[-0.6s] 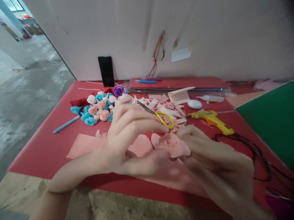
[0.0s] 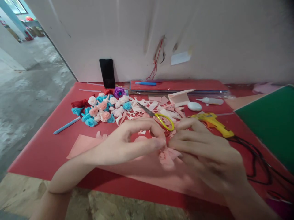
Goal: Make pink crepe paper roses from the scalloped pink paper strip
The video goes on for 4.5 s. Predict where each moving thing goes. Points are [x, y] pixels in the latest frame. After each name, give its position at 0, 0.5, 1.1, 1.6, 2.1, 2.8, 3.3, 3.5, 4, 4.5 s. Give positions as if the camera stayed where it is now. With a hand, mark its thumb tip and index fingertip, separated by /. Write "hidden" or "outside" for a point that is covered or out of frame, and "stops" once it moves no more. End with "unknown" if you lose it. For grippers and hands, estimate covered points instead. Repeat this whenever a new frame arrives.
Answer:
pink crepe paper rose: [167, 156] [168, 161] [165, 159] [159, 162] [161, 168] [158, 169] [155, 173] [153, 172] [151, 173] [151, 159]
left hand: [167, 140]/[162, 152] [170, 153]/[165, 160] [168, 154]/[161, 161] [167, 148]/[162, 165] [170, 154]/[163, 169] [170, 155]/[164, 167] [173, 161]/[161, 172] [172, 160]/[159, 171] [172, 162]/[157, 170] [174, 168]/[153, 174]
right hand: [170, 148]/[168, 154] [170, 150]/[170, 164] [168, 150]/[172, 167] [170, 157]/[168, 171] [171, 160]/[169, 175] [163, 161]/[164, 176] [160, 165]/[161, 179] [157, 167]/[160, 178] [155, 168]/[161, 177] [155, 168]/[165, 175]

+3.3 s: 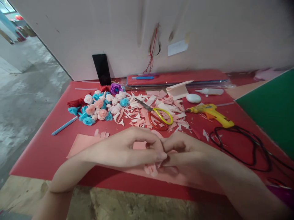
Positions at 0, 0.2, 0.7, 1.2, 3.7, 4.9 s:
pink crepe paper rose: [152, 168] [149, 168] [147, 168] [147, 155] [167, 135] [165, 140]
left hand: [169, 155]/[157, 167] [168, 154]/[155, 166] [168, 157]/[152, 165] [170, 162]/[149, 169] unknown
right hand: [156, 160]/[157, 174] [153, 162]/[157, 173] [151, 164]/[158, 171] [152, 163]/[162, 169] [157, 144]/[158, 155] [162, 153]/[159, 150]

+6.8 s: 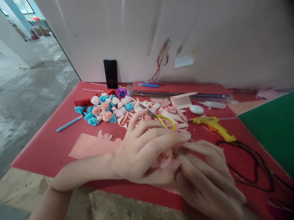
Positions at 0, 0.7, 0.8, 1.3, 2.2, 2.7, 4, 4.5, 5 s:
pink crepe paper rose: [166, 159] [173, 162] [172, 165] [170, 164] [175, 144] [176, 144] [191, 145] [178, 158] [172, 159]
left hand: [182, 168]/[196, 145] [174, 148]/[164, 154] [177, 152]/[162, 160] [175, 147]/[168, 157] [169, 143]/[169, 141] [170, 141]/[168, 140] [168, 143]/[184, 148] [171, 146]/[177, 153] [176, 150]/[172, 157]
right hand: [176, 158]/[161, 160] [181, 151]/[167, 151] [181, 151]/[167, 150] [179, 152]/[169, 156] [172, 142]/[168, 149] [172, 139]/[168, 150] [173, 136]/[163, 139] [174, 153]/[160, 145] [172, 145]/[159, 145]

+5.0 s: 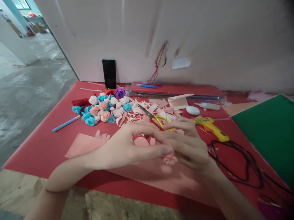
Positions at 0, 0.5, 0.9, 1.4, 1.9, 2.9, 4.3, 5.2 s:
pink crepe paper rose: [170, 158] [167, 154] [183, 128] [173, 129] [168, 128] [179, 122] [170, 133] [175, 148]
left hand: [173, 149]/[170, 157] [169, 140]/[167, 150] [168, 133]/[170, 135] [169, 136]/[171, 138] [166, 134]/[164, 137] [168, 131]/[172, 130] [165, 137]/[167, 137] [174, 148]/[169, 143]
right hand: [170, 145]/[157, 145] [170, 142]/[157, 144] [170, 132]/[160, 137] [165, 136]/[152, 142] [163, 138]/[153, 136] [172, 130]/[165, 137] [168, 141]/[159, 155] [168, 140]/[158, 143]

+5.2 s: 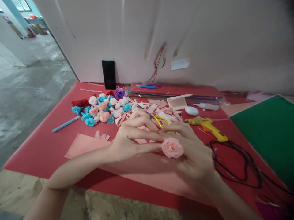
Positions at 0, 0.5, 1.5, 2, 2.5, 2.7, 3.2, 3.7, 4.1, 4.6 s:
pink crepe paper rose: [172, 147] [174, 138] [168, 119] [187, 111] [203, 108] [205, 110] [207, 117] [184, 124] [189, 127] [190, 147]
pink crepe paper petal: hidden hidden hidden [195, 149] [189, 144] [186, 141] [175, 132] [154, 131] hidden hidden
left hand: [171, 147]/[167, 143] [170, 139]/[166, 134] [155, 149]/[153, 147] [158, 152]/[157, 144] unknown
right hand: [166, 139]/[156, 142] [168, 134]/[160, 139] [168, 121]/[166, 133] [181, 117]/[176, 128] [195, 114]/[188, 126] [199, 116]/[190, 126] [196, 122]/[190, 133] [172, 132]/[167, 139] [174, 132]/[163, 136] [181, 137]/[167, 139]

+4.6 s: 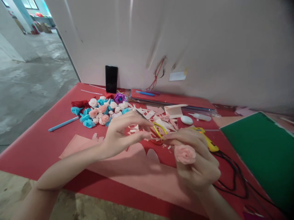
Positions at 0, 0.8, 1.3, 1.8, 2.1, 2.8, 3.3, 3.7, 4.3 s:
pink crepe paper rose: [185, 154] [166, 153] [165, 156] [164, 151] [162, 153] [160, 149] [156, 148] [154, 142] [151, 139]
left hand: [156, 138]/[156, 128] [157, 139]/[165, 142] [160, 149]/[164, 151] [168, 151]/[160, 153] [166, 151]/[161, 153] [162, 150]/[153, 154] [151, 153]/[159, 151] [157, 148]/[156, 148] [153, 148]/[156, 143]
right hand: [177, 145]/[165, 146] [165, 144]/[151, 141] [163, 145]/[151, 147] [161, 145]/[150, 147] [160, 144]/[153, 149] [162, 145]/[160, 149] [163, 146]/[159, 160] [164, 147]/[159, 155] [160, 148]/[155, 156]

